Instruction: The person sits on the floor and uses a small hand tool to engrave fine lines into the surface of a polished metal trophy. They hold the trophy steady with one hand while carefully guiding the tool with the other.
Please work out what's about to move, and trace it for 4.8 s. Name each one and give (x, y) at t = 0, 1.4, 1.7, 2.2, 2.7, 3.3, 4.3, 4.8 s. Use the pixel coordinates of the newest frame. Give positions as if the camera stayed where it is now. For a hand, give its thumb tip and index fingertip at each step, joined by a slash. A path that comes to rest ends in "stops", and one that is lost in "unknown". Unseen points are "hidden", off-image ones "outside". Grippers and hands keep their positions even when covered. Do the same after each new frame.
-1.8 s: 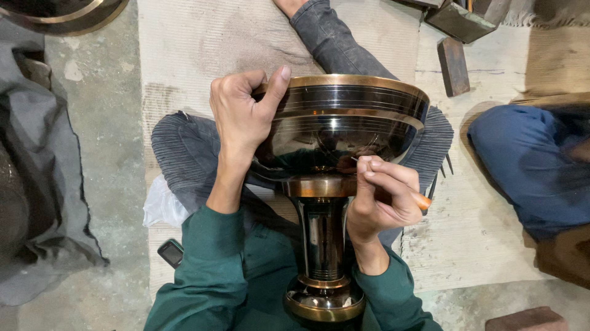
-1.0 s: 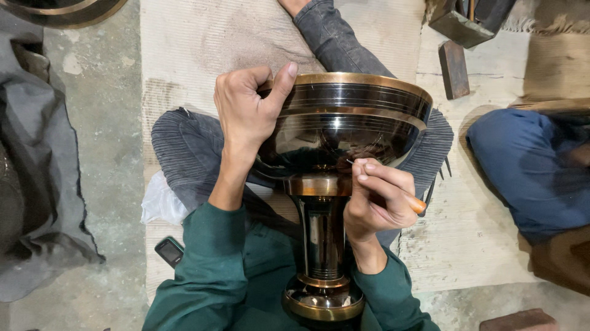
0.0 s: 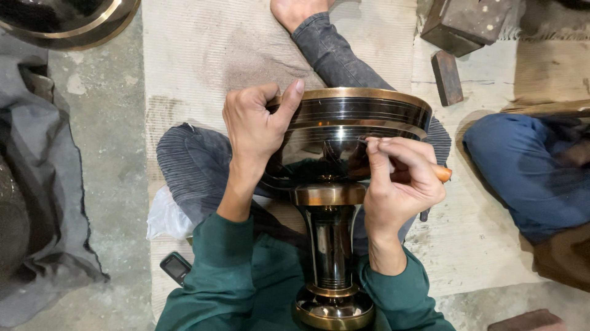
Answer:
engraving tool with orange handle: (406, 157) (394, 173) (390, 177) (396, 167) (415, 125) (410, 127) (410, 130) (414, 135)
right hand: (370, 140)/(379, 145) (358, 153)/(362, 163) (354, 159)/(357, 168) (361, 155)/(364, 165) (375, 132)/(385, 120) (372, 132)/(381, 128) (378, 139)/(385, 151) (384, 144)/(391, 156)

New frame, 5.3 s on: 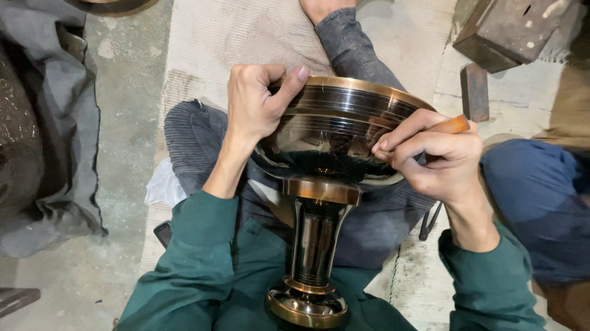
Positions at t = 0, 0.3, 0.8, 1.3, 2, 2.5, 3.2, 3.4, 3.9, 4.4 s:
engraving tool with orange handle: (422, 139) (417, 130) (420, 130) (422, 131) (425, 131) (429, 134) (430, 138) (431, 140) (427, 152) (400, 170)
right hand: (390, 146)/(392, 158) (379, 136)/(388, 136) (380, 132)/(392, 143) (383, 130)/(403, 159) (383, 135)/(408, 160) (384, 138)/(414, 162) (389, 147)/(417, 169) (391, 150)/(416, 169) (386, 142)/(398, 159) (374, 142)/(380, 156)

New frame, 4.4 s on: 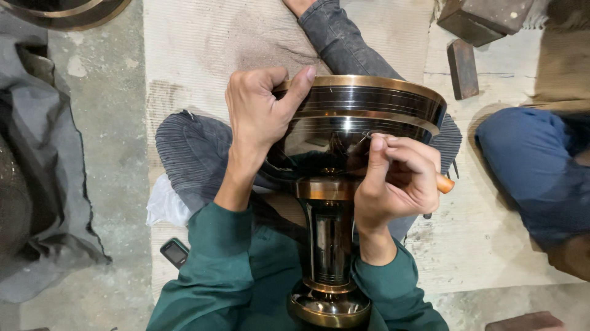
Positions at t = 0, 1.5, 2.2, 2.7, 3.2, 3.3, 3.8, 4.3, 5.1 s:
black and brass metal trophy: (337, 170) (334, 170) (334, 169) (324, 166) (321, 165) (321, 166) (321, 165) (322, 164) (325, 163)
engraving tool with orange handle: (409, 161) (399, 169) (390, 170) (440, 107) (432, 134) (432, 135) (433, 131) (434, 136) (435, 149)
left hand: (312, 67)/(276, 107) (313, 69)/(279, 108) (313, 68)/(277, 107) (324, 55)/(285, 83) (324, 49)/(283, 82) (325, 48)/(286, 79) stops
right hand: (380, 135)/(388, 149) (368, 146)/(374, 165) (355, 148)/(361, 168) (404, 120)/(419, 111) (387, 137)/(399, 126) (388, 137)/(400, 130) (391, 132)/(400, 144) (390, 132)/(404, 150) (393, 140)/(406, 160)

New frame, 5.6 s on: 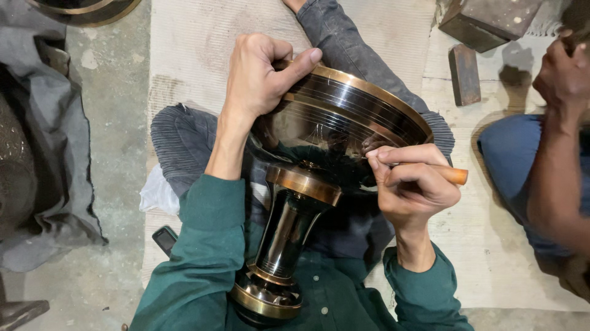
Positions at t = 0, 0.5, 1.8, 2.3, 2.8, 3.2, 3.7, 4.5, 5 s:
black and brass metal trophy: (313, 166) (320, 156) (327, 171) (326, 174) (325, 176) (324, 176) (323, 177) (344, 177) (351, 176)
engraving tool with orange handle: (416, 167) (419, 108) (393, 162) (393, 161) (396, 162) (394, 162) (399, 159) (408, 234) (421, 221)
left hand: (315, 50)/(289, 80) (285, 32)/(261, 75) (298, 85)/(268, 127) (300, 86)/(268, 126) (301, 86)/(271, 126) (300, 85)/(272, 126) (293, 86)/(268, 123) (253, 127)/(250, 123) (264, 108)/(269, 123)
right hand: (373, 153)/(387, 175) (384, 100)/(400, 121) (365, 144)/(367, 156) (362, 145)/(365, 156) (361, 148)/(364, 161) (359, 150)/(363, 164) (367, 154)/(372, 166) (388, 230)/(382, 232) (385, 223)/(374, 249)

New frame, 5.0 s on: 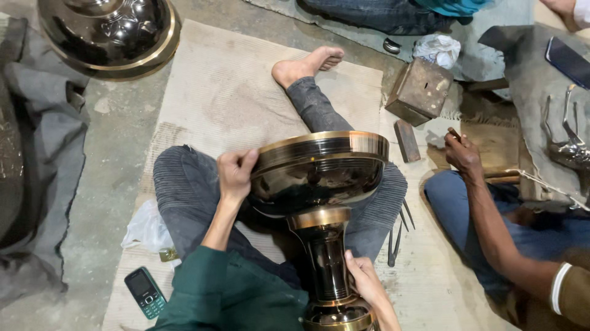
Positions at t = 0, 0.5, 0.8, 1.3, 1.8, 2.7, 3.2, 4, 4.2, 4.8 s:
black and brass metal trophy: (318, 205) (308, 199) (307, 196) (297, 190) stops
engraving tool with orange handle: (372, 238) (382, 213) (389, 196) (349, 152) (352, 150) (353, 151) (354, 151) (351, 149) (351, 150) (352, 155)
left hand: (257, 147)/(254, 163) (308, 119)/(282, 134) (309, 120)/(289, 130) (307, 118)/(281, 136) (311, 118)/(280, 137) (310, 118)/(280, 134) (310, 116)/(280, 134) (310, 119)/(278, 136) (309, 120)/(278, 137) (308, 121)/(286, 131)
right hand: (346, 248)/(338, 275) (335, 256)/(328, 269) (363, 200)/(373, 180) (324, 153)/(328, 145) (324, 152)/(329, 157) (328, 156)/(332, 166) (325, 153)/(333, 165) (323, 152)/(328, 162) (328, 157)/(331, 164) (328, 161)/(332, 168)

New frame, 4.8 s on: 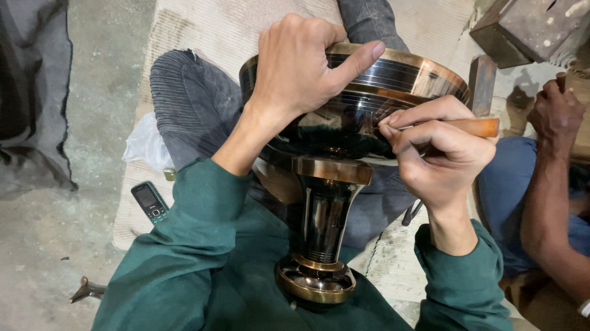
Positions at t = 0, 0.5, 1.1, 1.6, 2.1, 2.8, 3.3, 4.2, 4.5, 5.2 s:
black and brass metal trophy: (336, 150) (337, 149) (339, 148) (340, 149) (341, 150) (347, 153) (353, 155) stops
engraving tool with orange handle: (437, 128) (436, 134) (436, 140) (435, 147) (434, 155) (459, 151) (454, 149) (447, 161) (441, 166) (433, 174)
left hand: (381, 49)/(339, 56) (380, 48)/(337, 56) (375, 50)/(341, 52) (379, 49)/(341, 54) (378, 49)/(333, 57) (363, 45)/(307, 70) (360, 56)/(301, 80) (358, 60)/(299, 85) (361, 57)/(301, 82) (364, 58)/(304, 85)
right hand: (392, 126)/(396, 142) (398, 133)/(397, 146) (398, 142)/(397, 151) (400, 153)/(397, 158) (400, 157)/(398, 163) (428, 139)/(443, 138) (425, 131)/(435, 136) (419, 141)/(424, 164) (415, 146)/(417, 168) (408, 152)/(409, 175)

